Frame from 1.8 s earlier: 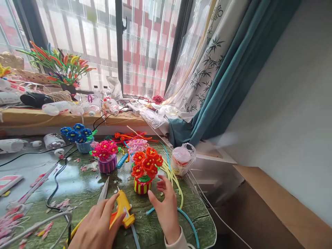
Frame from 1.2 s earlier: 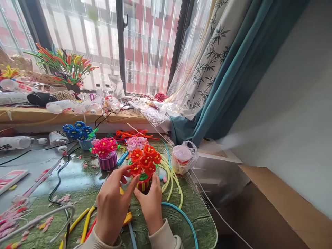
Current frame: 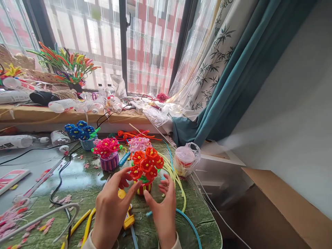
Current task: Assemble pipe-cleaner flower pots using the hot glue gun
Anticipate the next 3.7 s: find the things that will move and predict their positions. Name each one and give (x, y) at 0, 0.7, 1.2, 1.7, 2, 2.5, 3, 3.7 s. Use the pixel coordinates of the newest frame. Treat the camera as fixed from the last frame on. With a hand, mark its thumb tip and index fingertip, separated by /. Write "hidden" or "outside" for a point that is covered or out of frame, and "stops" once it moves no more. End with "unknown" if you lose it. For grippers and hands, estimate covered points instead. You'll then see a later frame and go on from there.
right hand: (149, 188)/(163, 175) (148, 173)/(144, 168) (147, 173)/(142, 169) (149, 172)/(144, 165) (148, 173)/(143, 166) stops

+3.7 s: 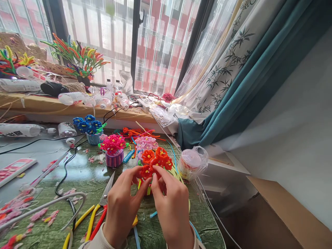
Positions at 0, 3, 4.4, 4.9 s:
red pipe-cleaner flowers in striped pot: (151, 169) (148, 164) (152, 167) (151, 165)
left hand: (148, 177)/(144, 170) (117, 227)/(115, 208) unknown
right hand: (157, 175)/(150, 168) (125, 197)/(140, 174) (136, 190)/(151, 171) (135, 192)/(147, 175)

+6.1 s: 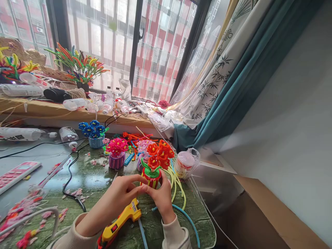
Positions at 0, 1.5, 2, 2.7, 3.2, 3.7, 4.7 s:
red pipe-cleaner flowers in striped pot: (155, 165) (152, 167) (148, 166) (143, 147) (139, 141) (125, 141) (110, 163)
left hand: (147, 186)/(145, 187) (114, 169)/(115, 166) (128, 154)/(128, 155) unknown
right hand: (143, 185)/(153, 173) (139, 186)/(149, 172) (135, 187)/(145, 173) (130, 164)/(142, 153) (126, 158)/(143, 146) (106, 168)/(124, 154) (96, 186)/(114, 170)

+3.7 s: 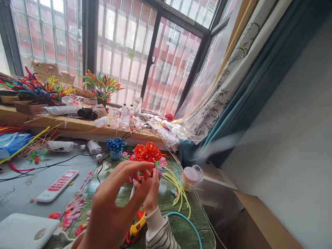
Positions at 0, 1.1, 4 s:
red pipe-cleaner flowers in striped pot: (147, 158) (140, 176) (109, 166)
left hand: (148, 181)/(151, 169) (141, 157)/(141, 158) (79, 210)/(68, 213)
right hand: (136, 179)/(148, 169) (129, 193)/(141, 181) (125, 157)/(124, 154)

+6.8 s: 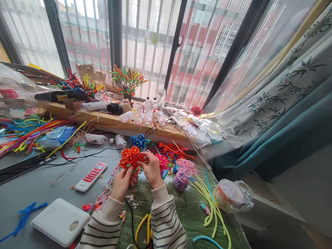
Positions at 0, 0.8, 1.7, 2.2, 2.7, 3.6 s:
left hand: (133, 165)/(135, 170) (132, 166)/(133, 168) (132, 166)/(134, 170) (132, 166)/(134, 169) (128, 174)/(129, 175) (126, 169)/(124, 168)
right hand: (138, 159)/(137, 156) (138, 159)/(138, 154) (132, 162)/(138, 157) (132, 162)/(138, 156) (132, 185)/(137, 174) (125, 176)/(135, 164)

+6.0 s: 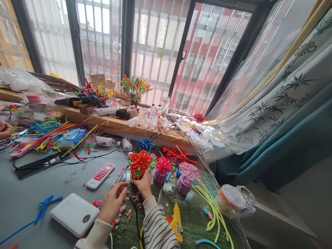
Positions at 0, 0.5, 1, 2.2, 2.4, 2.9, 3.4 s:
red pipe-cleaner flowers in striped pot: (139, 166) (138, 164) (133, 164) (142, 166) (143, 166) (144, 165) (143, 163)
blue pipe-cleaner flowers in blue pot: (145, 146) (145, 146) (145, 146) (145, 146) (145, 146) (146, 145) (137, 133)
left hand: (128, 188)/(128, 186) (129, 188)/(130, 186) (127, 188)/(128, 186) (139, 152)/(138, 150) (142, 152)/(141, 150) (146, 151)/(144, 149) (141, 140)/(138, 139)

